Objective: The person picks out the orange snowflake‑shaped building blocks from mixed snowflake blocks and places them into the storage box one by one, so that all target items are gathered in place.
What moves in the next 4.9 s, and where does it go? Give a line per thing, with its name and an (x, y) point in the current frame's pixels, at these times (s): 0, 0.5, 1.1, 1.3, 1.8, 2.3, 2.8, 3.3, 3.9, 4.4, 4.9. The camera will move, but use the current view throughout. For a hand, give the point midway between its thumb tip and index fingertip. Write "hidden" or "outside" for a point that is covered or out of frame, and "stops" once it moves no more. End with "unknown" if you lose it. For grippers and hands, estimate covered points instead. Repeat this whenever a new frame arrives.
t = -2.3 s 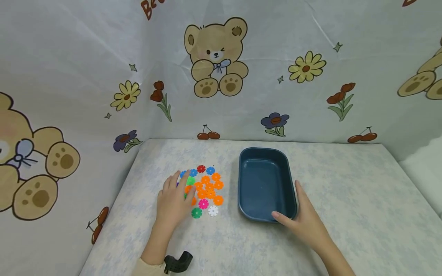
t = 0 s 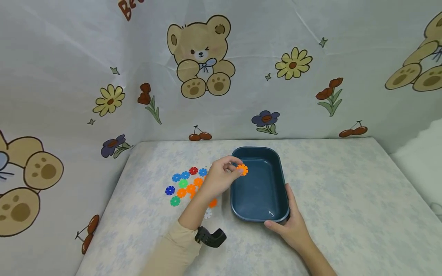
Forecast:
orange snowflake block: (242, 169) (262, 159) (264, 163) (264, 164) stops
orange snowflake block: (213, 203) (213, 203) (213, 203) (213, 203) (213, 203) (213, 203) (213, 203) (213, 203) (212, 201) (212, 201) (219, 195)
left hand: (246, 168) (266, 157) (268, 161) (268, 162) (267, 165) (272, 162) (266, 161) (220, 180) (215, 202) (216, 202) (223, 193)

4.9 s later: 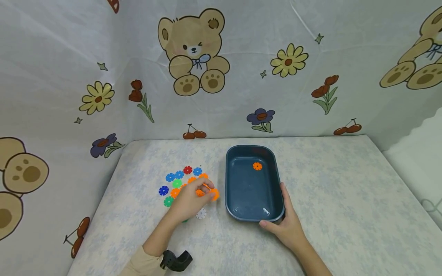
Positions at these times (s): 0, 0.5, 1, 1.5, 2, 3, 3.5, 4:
orange snowflake block: (214, 195) (251, 183) (258, 177) stops
left hand: (217, 193) (254, 181) (263, 173) (262, 174) (259, 176) (261, 172) (213, 178) (210, 186)

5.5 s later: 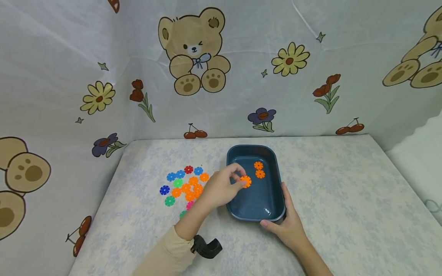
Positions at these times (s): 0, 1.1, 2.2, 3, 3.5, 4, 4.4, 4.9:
orange snowflake block: (246, 182) (263, 186) (261, 181) stops
left hand: (249, 180) (266, 185) (266, 180) (212, 169) (206, 179) (207, 177) (208, 178) (210, 181)

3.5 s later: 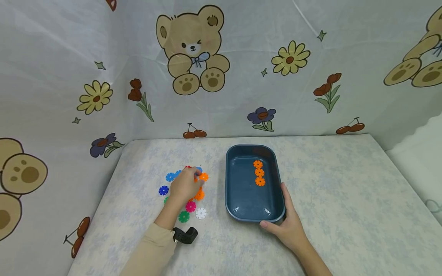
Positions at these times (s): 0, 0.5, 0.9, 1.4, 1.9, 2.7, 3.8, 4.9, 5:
orange snowflake block: (204, 177) (204, 177) (205, 178) (206, 180) (229, 177) (263, 192) stops
left hand: (205, 179) (206, 177) (207, 178) (209, 181) (231, 178) (265, 194) (263, 192) (206, 195) (206, 195)

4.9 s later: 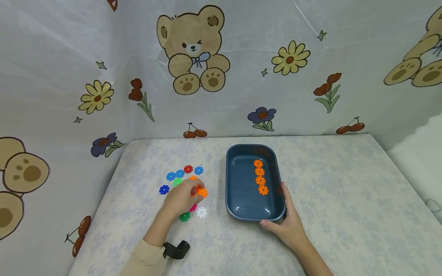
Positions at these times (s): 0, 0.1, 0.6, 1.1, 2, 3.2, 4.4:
orange snowflake block: (202, 192) (203, 192) (214, 188) (253, 200) (264, 202) stops
left hand: (206, 195) (206, 195) (217, 188) (256, 200) (267, 202) (273, 201) (202, 191)

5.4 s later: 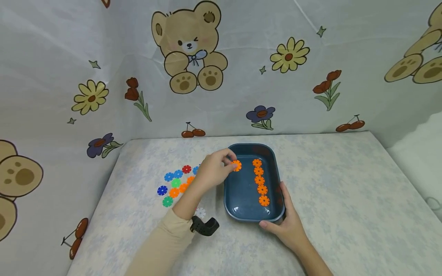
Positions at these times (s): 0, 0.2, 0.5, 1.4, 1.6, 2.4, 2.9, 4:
orange snowflake block: (236, 166) (243, 162) stops
orange snowflake block: (191, 180) (191, 180) (191, 180) (191, 180) (191, 180) (191, 181) (196, 182) (246, 173)
left hand: (239, 164) (247, 161) (252, 161) (252, 159) (249, 153) (192, 184) (197, 180) (251, 170)

